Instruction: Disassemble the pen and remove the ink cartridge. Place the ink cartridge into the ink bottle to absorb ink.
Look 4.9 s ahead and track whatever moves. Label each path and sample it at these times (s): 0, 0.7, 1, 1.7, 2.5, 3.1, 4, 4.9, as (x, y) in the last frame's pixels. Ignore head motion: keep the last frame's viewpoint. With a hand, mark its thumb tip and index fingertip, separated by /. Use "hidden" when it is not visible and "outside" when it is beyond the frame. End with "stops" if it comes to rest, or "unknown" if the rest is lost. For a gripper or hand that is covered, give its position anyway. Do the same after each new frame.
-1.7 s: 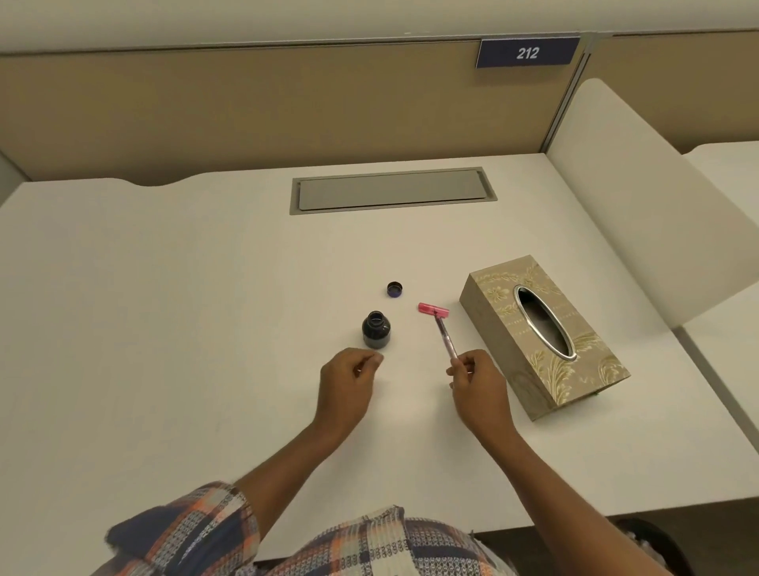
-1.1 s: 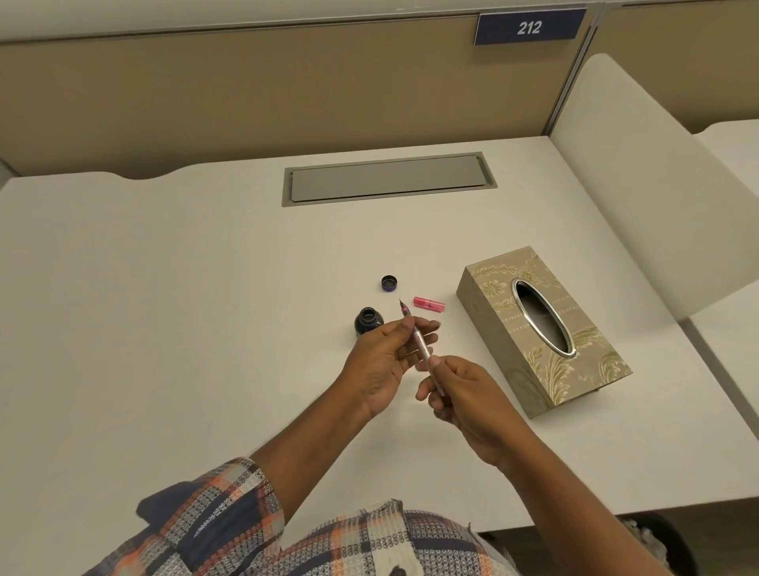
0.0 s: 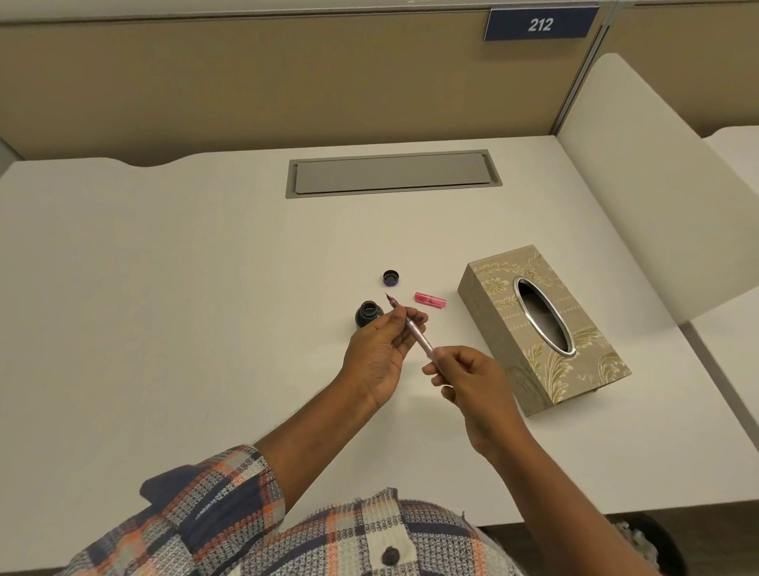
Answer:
pen nib section with red-ended ink cartridge: (400, 310) (396, 308) (400, 311) (404, 320) (387, 300) (378, 293) (367, 284) (390, 282)
silver-pink pen barrel: (423, 342) (426, 345) (432, 350) (433, 354) (445, 366) (447, 367) (456, 369) (456, 369)
left hand: (403, 311)/(416, 314) (400, 310)/(413, 312) (403, 314)/(417, 315) (395, 308)/(408, 308) (369, 281)/(385, 284) (360, 276)/(376, 280) (348, 268)/(364, 270) (309, 265)/(314, 264)
right hand: (436, 350)/(428, 353) (433, 346)/(429, 351) (425, 369)/(447, 353) (429, 358)/(431, 354) (444, 371)/(444, 363) (443, 374)/(449, 361) (434, 347)/(449, 324) (417, 257)/(410, 266)

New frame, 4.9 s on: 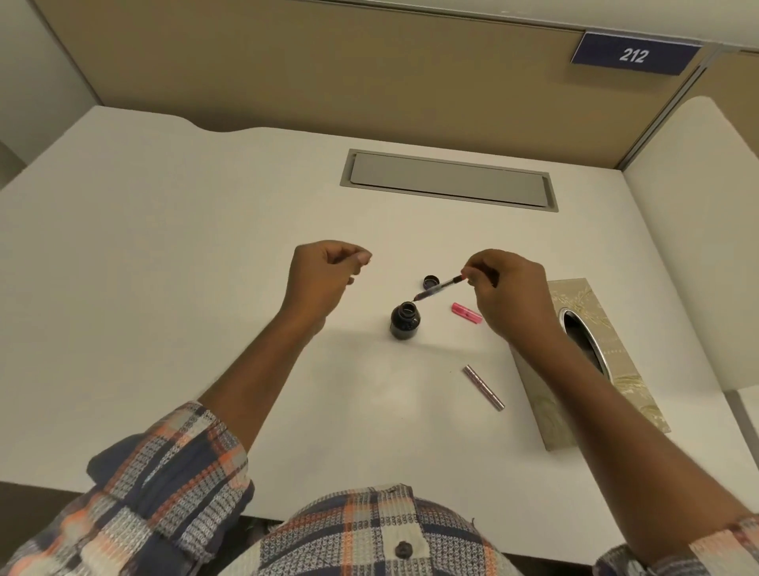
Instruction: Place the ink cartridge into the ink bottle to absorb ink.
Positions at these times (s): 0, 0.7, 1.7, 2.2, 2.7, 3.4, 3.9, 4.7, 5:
pen nib section with red-ended ink cartridge: (440, 287) (417, 296) (411, 292) (414, 297) stops
left hand: (365, 256)/(370, 256) (390, 269)/(394, 267) (412, 285)/(420, 278) (412, 289)/(420, 283) (412, 290)/(422, 284) (411, 293)/(421, 289) stops
right hand: (473, 268)/(464, 276) (429, 277)/(426, 282) (431, 280)/(421, 270) (425, 275)/(421, 273) (422, 276)/(422, 275) (422, 280)/(419, 277) (432, 283)/(424, 285) (428, 280)/(424, 282) (419, 277)/(425, 276)

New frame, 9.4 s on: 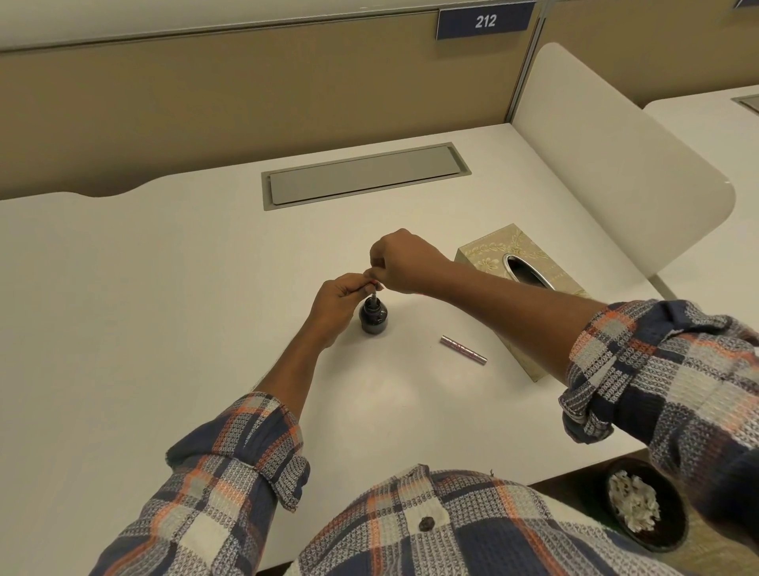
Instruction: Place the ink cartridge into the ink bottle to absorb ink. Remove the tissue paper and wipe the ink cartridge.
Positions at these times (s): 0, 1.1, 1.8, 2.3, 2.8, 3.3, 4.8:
pen nib section with red-ended ink cartridge: (374, 293) (373, 295) (375, 294) (375, 294) (378, 289) (401, 283) (446, 302)
left hand: (372, 289)/(381, 286) (372, 289)/(380, 284) (372, 287)/(382, 281) (372, 288)/(382, 279) (369, 284)/(373, 268) (295, 291)/(298, 289) (437, 287)/(447, 289)
right hand: (371, 273)/(378, 273) (370, 271)/(378, 271) (373, 271)/(378, 274) (375, 269)/(377, 273) (387, 270)/(385, 275) (426, 266)/(422, 272) (536, 293)/(526, 292)

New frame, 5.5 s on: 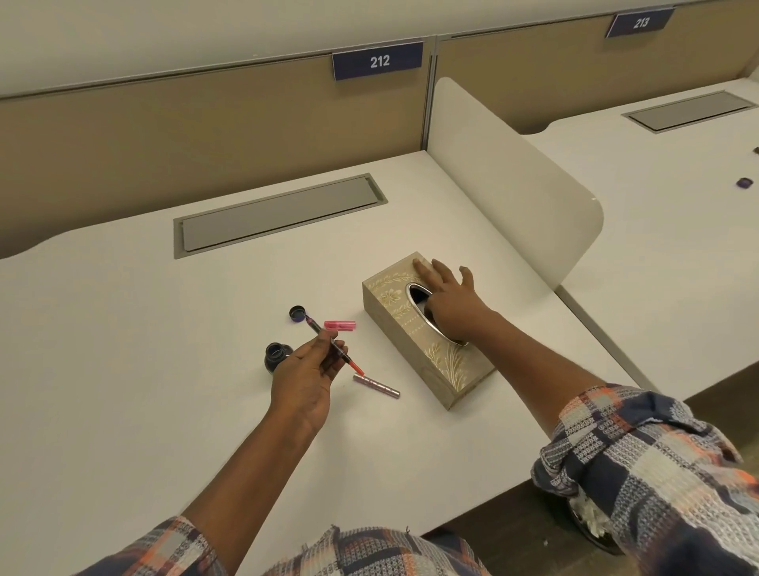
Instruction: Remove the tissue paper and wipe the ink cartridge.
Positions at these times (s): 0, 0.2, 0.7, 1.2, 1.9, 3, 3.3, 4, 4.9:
pen nib section with red-ended ink cartridge: (336, 347) (330, 346) (328, 346) (329, 346) (318, 348) (305, 344) (309, 341) (314, 352) (317, 366)
white tissue paper: hidden (421, 298) (438, 286) (442, 278) (363, 303) (341, 344) (338, 345) (352, 341) (337, 339)
left hand: (328, 332)/(337, 333) (325, 333)/(333, 335) (323, 332)/(331, 333) (324, 334)/(332, 335) (309, 335)/(319, 332) (300, 332)/(315, 331) (301, 330)/(316, 327) (306, 339)/(320, 337) (315, 351)/(327, 349)
right hand: (430, 310)/(434, 318) (431, 311)/(434, 317) (445, 272)/(447, 271) (455, 254)/(463, 249) (394, 277)/(395, 262) (352, 338)/(358, 317) (337, 345)/(342, 341) (356, 340)/(360, 333) (336, 333)/(337, 333)

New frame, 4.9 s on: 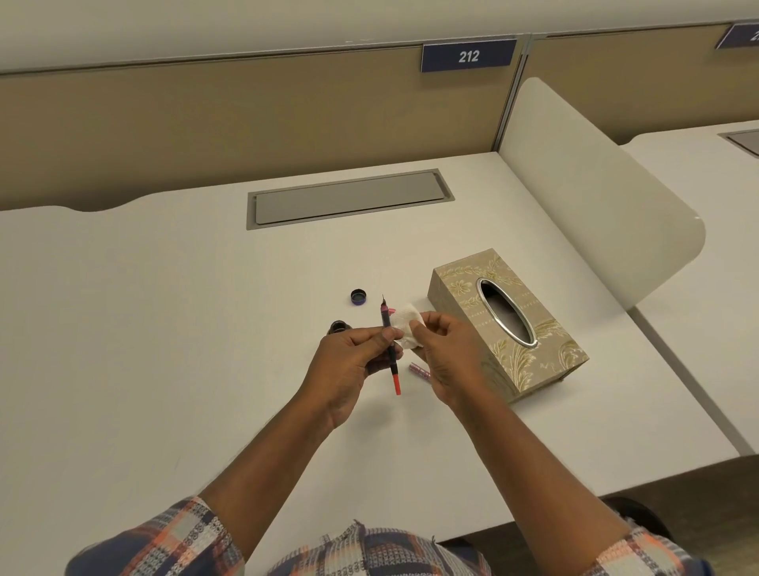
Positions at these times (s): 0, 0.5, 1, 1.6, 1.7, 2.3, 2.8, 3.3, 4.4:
pen nib section with red-ended ink cartridge: (391, 347) (388, 361) (383, 363) (388, 384) (385, 388) (386, 390) (382, 382) (385, 383) (390, 371)
white tissue paper: (407, 325) (384, 314) (389, 317) (405, 334) (402, 337) (407, 340) (404, 336) (412, 336) (436, 322)
left hand: (392, 333)/(403, 332) (391, 345)/(398, 347) (388, 347)/(398, 354) (397, 366)/(406, 380) (396, 369)/(403, 382) (400, 373)/(408, 382) (402, 362)/(397, 367) (396, 360)/(407, 372) (405, 363)/(399, 360)
right hand: (407, 319)/(409, 319) (399, 321)/(395, 318) (401, 323)/(397, 324) (412, 341)/(399, 329) (410, 342)/(396, 332) (411, 342)/(399, 326) (406, 337)/(400, 327) (411, 334)/(406, 326) (437, 323)/(433, 311)

